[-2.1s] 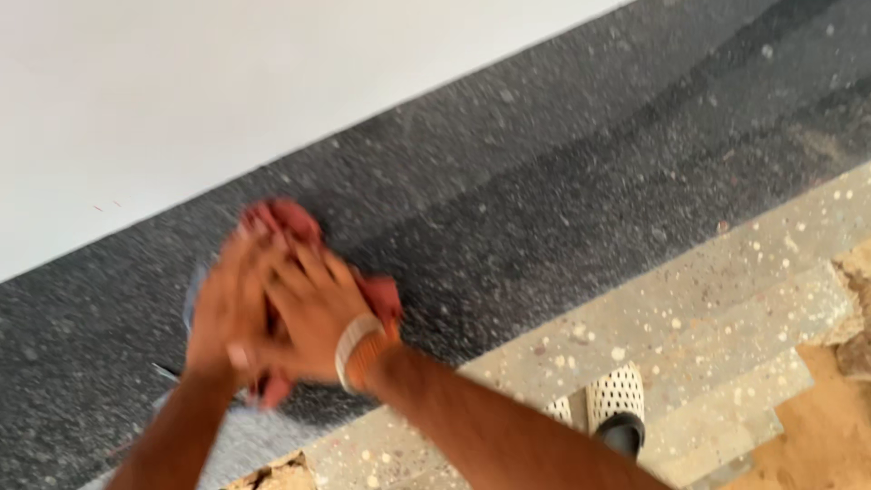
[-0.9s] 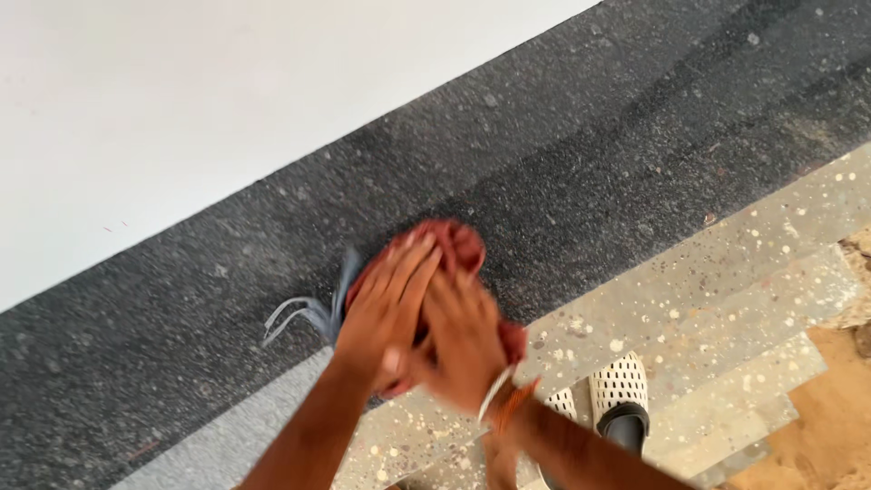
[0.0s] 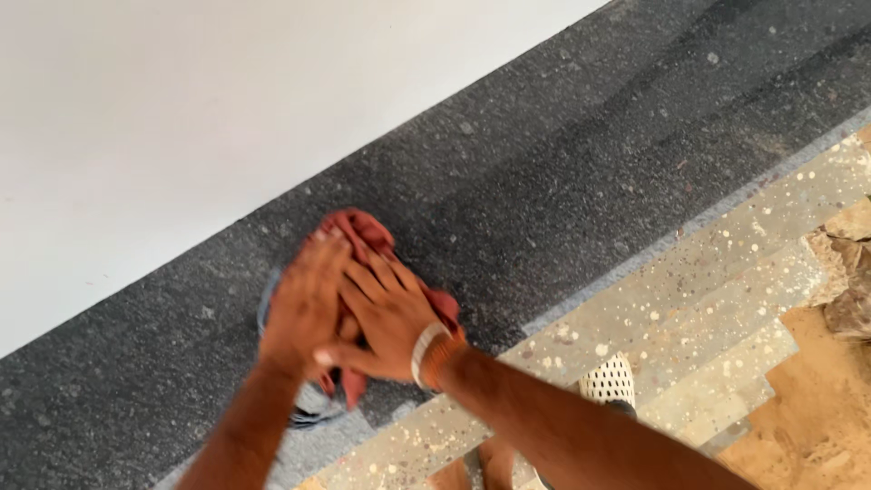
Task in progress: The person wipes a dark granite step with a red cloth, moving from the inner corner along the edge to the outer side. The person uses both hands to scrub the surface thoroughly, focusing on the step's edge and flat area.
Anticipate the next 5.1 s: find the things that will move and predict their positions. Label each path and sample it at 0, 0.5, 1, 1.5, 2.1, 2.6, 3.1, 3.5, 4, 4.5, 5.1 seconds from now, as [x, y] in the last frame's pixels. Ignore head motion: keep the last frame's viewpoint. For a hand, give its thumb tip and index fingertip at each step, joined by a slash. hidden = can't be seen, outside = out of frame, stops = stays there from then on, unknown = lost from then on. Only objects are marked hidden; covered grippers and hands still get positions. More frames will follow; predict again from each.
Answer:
red cloth with blue strings: [354, 308] [402, 260] [372, 288] [379, 284] [379, 226] [427, 295] [402, 301] [387, 218] [417, 265] [463, 306] [508, 287]
left hand: [354, 306]/[343, 238] [403, 271]/[395, 201] [391, 299]/[366, 223] [394, 296]/[376, 219] [395, 234]/[360, 169] [448, 307]/[424, 238] [420, 289]/[385, 229] [399, 223]/[370, 164] [423, 273]/[391, 203] [473, 310]/[428, 244] [515, 305]/[475, 237]
right hand: [321, 350]/[345, 265] [367, 311]/[391, 227] [361, 338]/[366, 253] [367, 336]/[375, 249] [382, 275]/[370, 197] [423, 355]/[423, 264] [417, 333]/[381, 267] [401, 243]/[374, 183] [425, 294]/[402, 238] [469, 319]/[439, 273] [519, 316]/[492, 256]

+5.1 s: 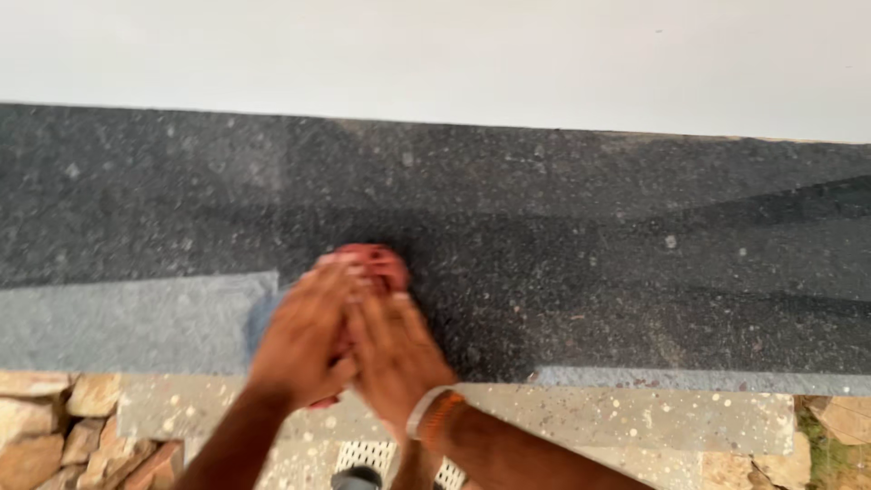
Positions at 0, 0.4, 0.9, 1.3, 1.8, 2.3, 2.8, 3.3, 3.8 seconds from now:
red cloth with blue strings: [351, 324] [412, 232] [338, 201] [434, 288] [459, 201] [394, 258] [476, 309] [521, 218] [477, 226]
left hand: [348, 344]/[350, 261] [406, 247]/[409, 171] [342, 205]/[331, 135] [431, 291]/[443, 216] [458, 203]/[452, 137] [402, 267]/[416, 189] [475, 314]/[495, 255] [518, 220]/[533, 160] [484, 227]/[510, 175]
right hand: [346, 356]/[357, 288] [404, 263]/[421, 202] [349, 228]/[352, 164] [431, 303]/[455, 243] [464, 217]/[477, 162] [407, 285]/[425, 226] [475, 333]/[498, 272] [522, 234]/[552, 183] [486, 252]/[512, 194]

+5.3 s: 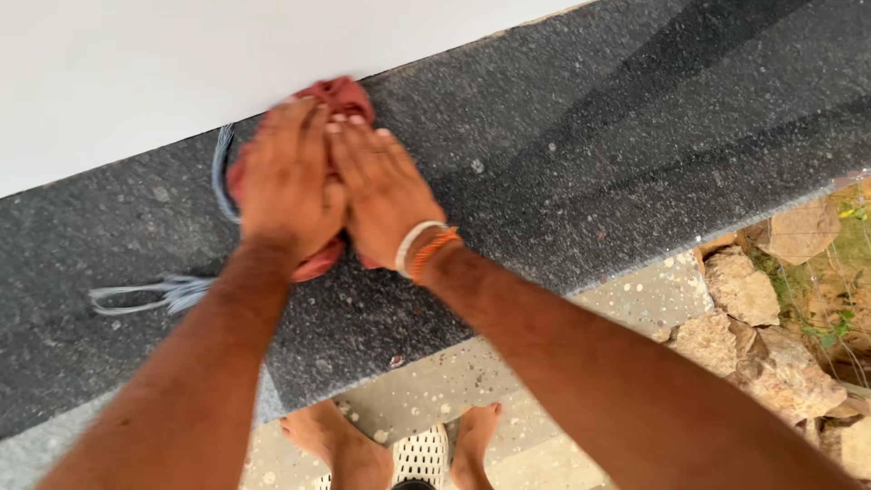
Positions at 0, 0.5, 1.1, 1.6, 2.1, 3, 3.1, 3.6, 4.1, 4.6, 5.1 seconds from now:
red cloth with blue strings: [321, 177] [389, 301] [454, 289] [476, 158] [426, 245] [485, 131] [521, 141] [489, 229] [485, 225] [567, 158] [497, 189]
left hand: [338, 182]/[326, 119] [406, 316]/[400, 241] [464, 300]/[470, 233] [474, 155]/[474, 92] [435, 236]/[431, 168] [480, 132]/[482, 64] [520, 139]/[524, 72] [483, 236]/[493, 164] [484, 233]/[487, 163] [560, 160]/[563, 89] [492, 200]/[487, 124]
right hand: [351, 195]/[346, 130] [402, 322]/[411, 255] [465, 302]/[478, 244] [492, 174]/[499, 109] [442, 260]/[449, 195] [489, 152]/[500, 76] [523, 163]/[543, 86] [487, 253]/[505, 183] [482, 252]/[495, 183] [564, 180]/[583, 112] [509, 211]/[506, 149]

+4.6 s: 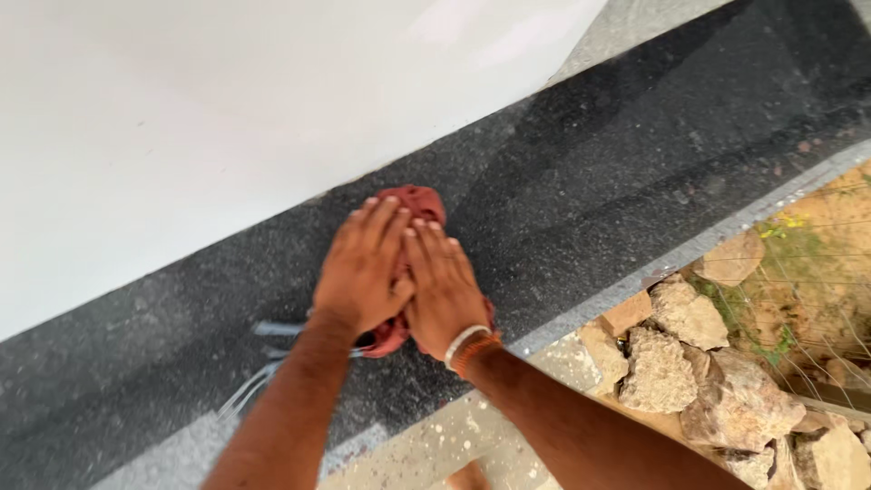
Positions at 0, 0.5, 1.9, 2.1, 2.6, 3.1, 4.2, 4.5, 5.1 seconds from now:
red cloth with blue strings: [408, 269] [341, 310] [382, 298] [408, 232] [389, 307] [505, 199] [443, 253] [485, 175] [530, 253]
left hand: [404, 270]/[397, 209] [340, 318]/[324, 252] [378, 303]/[373, 238] [412, 232]/[397, 179] [378, 302]/[372, 245] [503, 209]/[493, 156] [437, 255]/[436, 193] [485, 179]/[483, 121] [552, 256]/[540, 202]
right hand: [408, 289]/[413, 230] [355, 329]/[345, 273] [391, 323]/[388, 262] [427, 254]/[422, 199] [393, 321]/[393, 266] [513, 220]/[518, 168] [446, 277]/[447, 212] [498, 197]/[499, 138] [545, 278]/[547, 220]

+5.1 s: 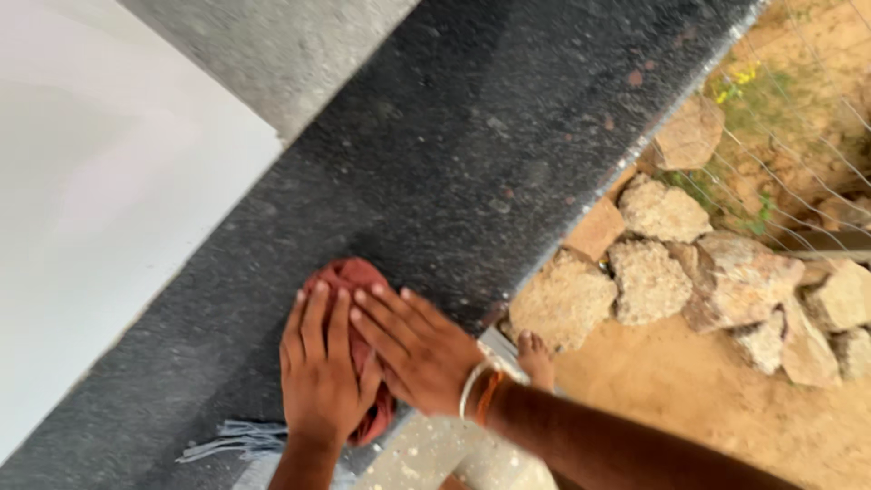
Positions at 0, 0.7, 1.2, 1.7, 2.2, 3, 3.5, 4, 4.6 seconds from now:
red cloth with blue strings: [354, 347] [354, 264] [462, 227] [403, 163] [415, 85] [395, 73] [341, 51] [332, 26] [291, 53]
left hand: [382, 338]/[348, 283] [348, 261]/[324, 205] [458, 233]/[434, 176] [301, 197]/[304, 171] [356, 144]/[328, 81] [375, 171]/[328, 91] [362, 167]/[340, 154] [371, 172]/[359, 149] [393, 208]/[370, 137]
right hand: [387, 359]/[365, 298] [356, 279]/[341, 221] [457, 248]/[449, 186] [401, 196]/[386, 129] [392, 106]/[359, 32] [385, 118]/[331, 51] [328, 93]/[256, 50] [300, 59]/[250, 1] [263, 105]/[201, 28]

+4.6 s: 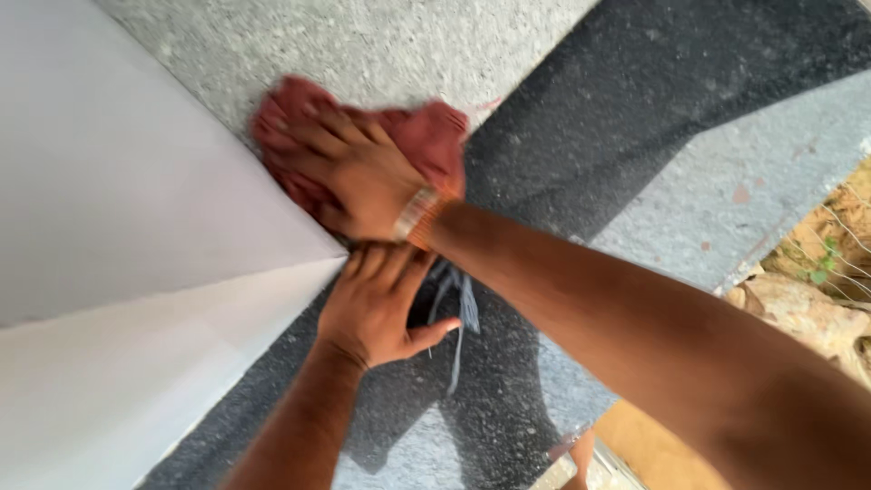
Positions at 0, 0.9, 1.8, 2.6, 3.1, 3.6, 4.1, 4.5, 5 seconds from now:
red cloth with blue strings: [354, 152] [344, 149] [462, 133] [507, 326] [536, 262] [490, 260] [578, 344] [502, 363] [571, 279]
left hand: [453, 319]/[431, 240] [448, 300]/[426, 231] [439, 288]/[419, 220] [426, 277]/[414, 219] [428, 272]/[417, 216] [423, 266]/[406, 218] [585, 348]/[579, 286] [523, 387]/[488, 327] [571, 285]/[547, 221]
right hand: [323, 204]/[267, 135] [309, 191]/[256, 137] [420, 180]/[390, 107] [449, 358]/[460, 290] [462, 273]/[474, 210] [421, 297]/[428, 220] [499, 349]/[503, 290] [457, 395]/[439, 339] [512, 307]/[505, 252]

